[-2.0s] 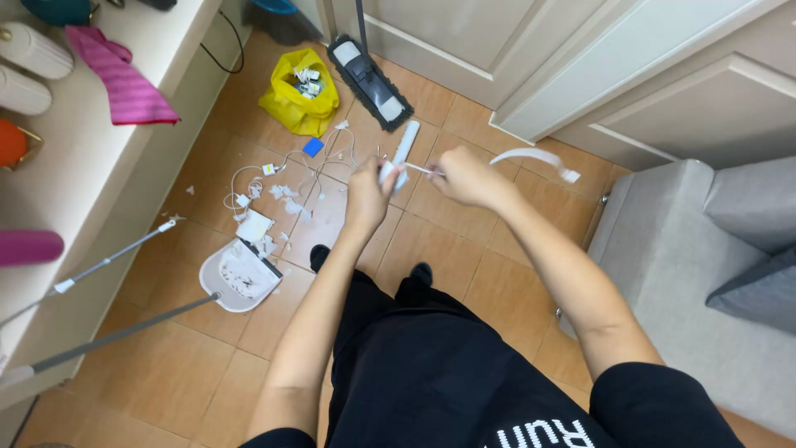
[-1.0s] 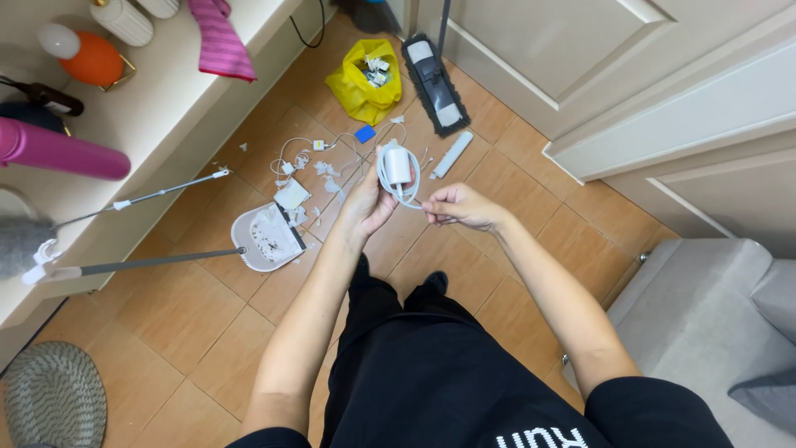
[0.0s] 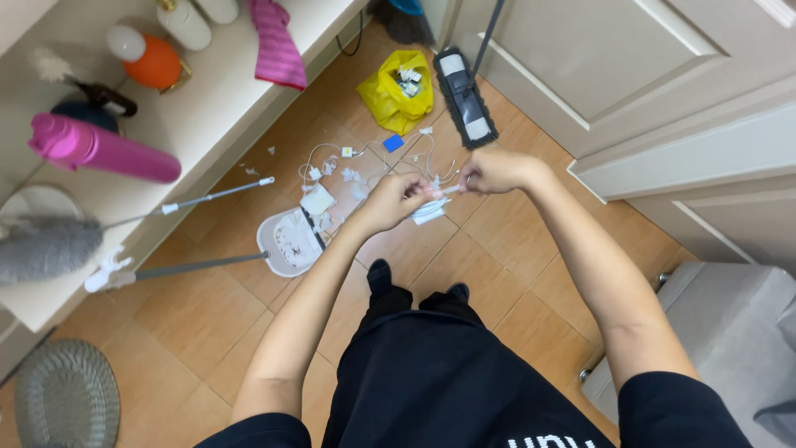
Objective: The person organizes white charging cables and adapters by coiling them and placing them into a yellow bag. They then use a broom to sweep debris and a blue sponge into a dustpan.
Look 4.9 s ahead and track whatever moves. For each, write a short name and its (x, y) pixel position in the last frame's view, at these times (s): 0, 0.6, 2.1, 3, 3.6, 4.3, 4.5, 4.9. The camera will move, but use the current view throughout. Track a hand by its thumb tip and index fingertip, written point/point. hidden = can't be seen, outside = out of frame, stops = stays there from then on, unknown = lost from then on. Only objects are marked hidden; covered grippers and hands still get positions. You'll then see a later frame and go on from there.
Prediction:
white charger with cable: (429, 205) (454, 159) (427, 145) (438, 162) (442, 159) (439, 163) (436, 163) (428, 163)
left hand: (438, 197)/(430, 197) (440, 142)/(443, 152) (402, 133)/(428, 126) (414, 139)/(434, 144) (439, 143)/(444, 147) (428, 143)/(440, 147) (421, 142)/(439, 147) (405, 141)/(430, 139)
right hand: (465, 190)/(463, 192) (446, 179)/(441, 188) (454, 171)/(445, 161) (463, 191)/(454, 181) (469, 176)/(465, 166) (458, 185)/(456, 165) (451, 180)/(450, 164) (445, 170)/(444, 160)

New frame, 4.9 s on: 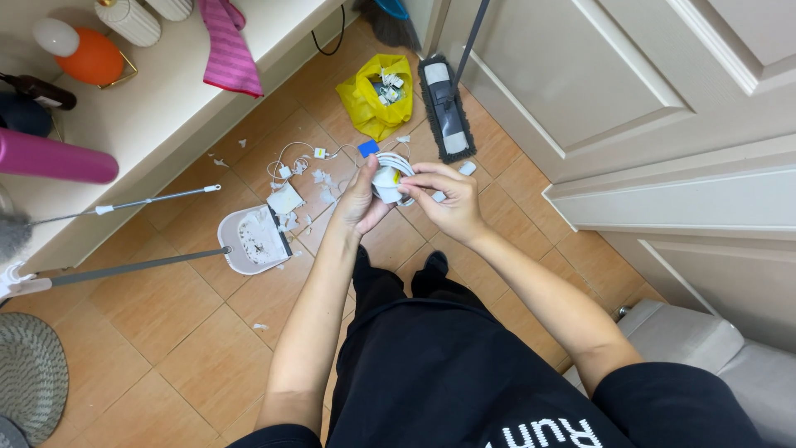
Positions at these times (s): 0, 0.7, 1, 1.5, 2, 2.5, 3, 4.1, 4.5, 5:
white charger with cable: (389, 180) (399, 178) (395, 173) (372, 184) (360, 197) (346, 189) (343, 173) (486, 97) (501, 86) (490, 86)
left hand: (369, 156)/(395, 156) (381, 159)/(390, 139) (383, 156)/(395, 143) (374, 171)/(370, 160) (364, 183)/(358, 174) (342, 172)/(344, 165) (344, 153)/(340, 151) (471, 78)/(472, 81) (479, 61)/(490, 75) (465, 68)/(476, 61)
right hand: (405, 189)/(404, 179) (411, 169)/(412, 156) (405, 161)/(408, 151) (391, 175)/(380, 161) (384, 181)/(368, 173) (366, 181)/(358, 167) (363, 164)/(353, 147) (509, 87)/(494, 62) (526, 81)/(508, 54) (522, 79)/(513, 62)

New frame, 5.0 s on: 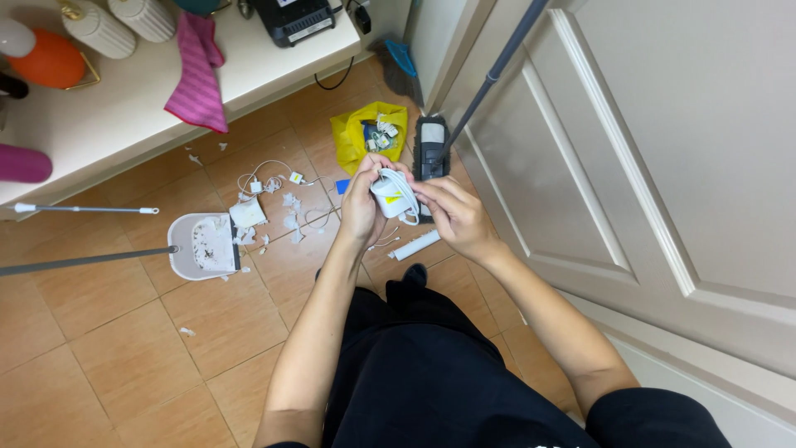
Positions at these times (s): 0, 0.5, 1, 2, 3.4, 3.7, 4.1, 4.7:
white charger with cable: (394, 195) (382, 189) (361, 183) (383, 134) (405, 135) (404, 132) (411, 135) (411, 135)
white charger with cable: (296, 178) (296, 178) (296, 178) (296, 178) (296, 178) (296, 178) (296, 178) (365, 185)
left hand: (376, 169)/(387, 166) (369, 162)/(379, 161) (334, 169)/(352, 167) (356, 146)/(374, 147) (365, 186)/(368, 187) (364, 195)/(365, 193) (347, 197)/(348, 196) (363, 186)/(366, 185)
right hand: (427, 198)/(415, 183) (421, 178)/(416, 168) (389, 173)/(400, 159) (382, 177)/(404, 143) (404, 142)/(418, 130) (404, 140)/(418, 131) (346, 178)/(342, 164) (367, 193)/(371, 178)

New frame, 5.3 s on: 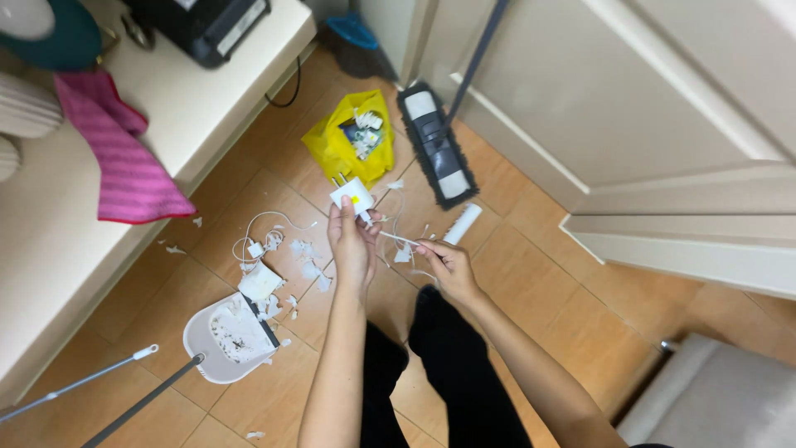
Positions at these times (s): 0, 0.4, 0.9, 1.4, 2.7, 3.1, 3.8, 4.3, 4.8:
white charger with cable: (353, 198) (450, 234) outside outside outside outside outside outside outside
left hand: (343, 200)/(354, 193) (413, 217)/(418, 205) (291, 400)/(302, 386) (223, 437)/(208, 409) (226, 432)/(214, 423) (205, 375)/(235, 365) (282, 444)/(302, 430) (266, 379)/(274, 368) (306, 345)/(343, 338)
right hand: (421, 249)/(415, 242) (436, 277)/(437, 241) (338, 361)/(350, 363) (224, 427)/(236, 415) outside/(237, 440) outside (318, 424)/(320, 412) (295, 437)/(279, 409) (356, 436)/(350, 438)

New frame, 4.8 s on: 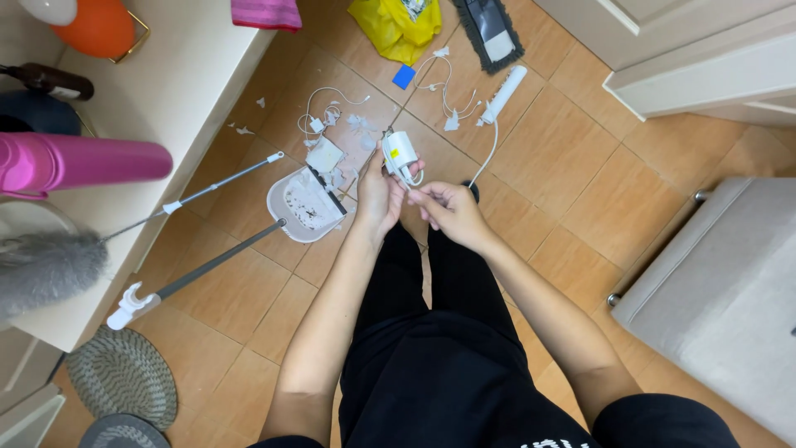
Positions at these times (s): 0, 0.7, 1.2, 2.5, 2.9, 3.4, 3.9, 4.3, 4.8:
white charger with cable: (398, 153) (471, 212) (510, 196) (577, 219) (560, 245) (565, 222) (570, 187) (571, 194) (572, 199)
left hand: (377, 144)/(401, 144) (477, 197)/(472, 206) (512, 186)/(500, 188) (588, 192)/(597, 208) (568, 228)/(566, 237) (570, 216)/(558, 213) (549, 187)/(555, 183) (566, 190)/(568, 183) (570, 190)/(572, 186)
right hand: (416, 195)/(411, 202) (504, 195)/(510, 194) (536, 188)/(537, 188) (588, 256)/(582, 258) (596, 247)/(603, 247) (589, 223)/(588, 227) (582, 206)/(603, 185) (580, 201)/(596, 183) (582, 203)/(589, 188)

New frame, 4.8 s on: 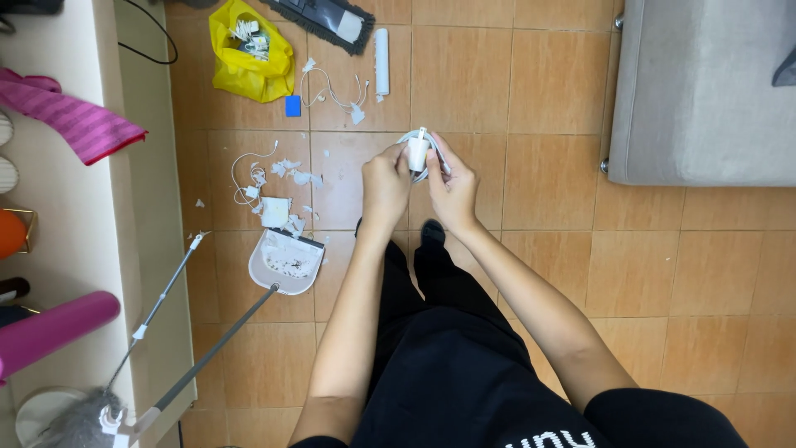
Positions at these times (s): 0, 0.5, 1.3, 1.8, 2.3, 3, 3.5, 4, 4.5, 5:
white charger with cable: (418, 154) (415, 161) (429, 149) (425, 149) (424, 158) (411, 154) (395, 122) (467, 128) (426, 93) (419, 106)
left hand: (406, 150)/(410, 143) (408, 163)/(412, 154) (417, 154)/(420, 137) (402, 127)/(425, 133) (397, 144)/(435, 151) (372, 126)/(414, 132) (387, 106)/(393, 107) (498, 169)/(463, 128) (475, 106)/(424, 82) (460, 117)/(423, 67)
right hand: (427, 152)/(429, 132) (431, 161)/(428, 138) (444, 149)/(443, 128) (445, 138)/(437, 117) (446, 136)/(434, 124) (437, 135)/(425, 118) (483, 135)/(464, 110) (456, 101)/(428, 81) (507, 49)/(499, 43) (437, 71)/(401, 58)

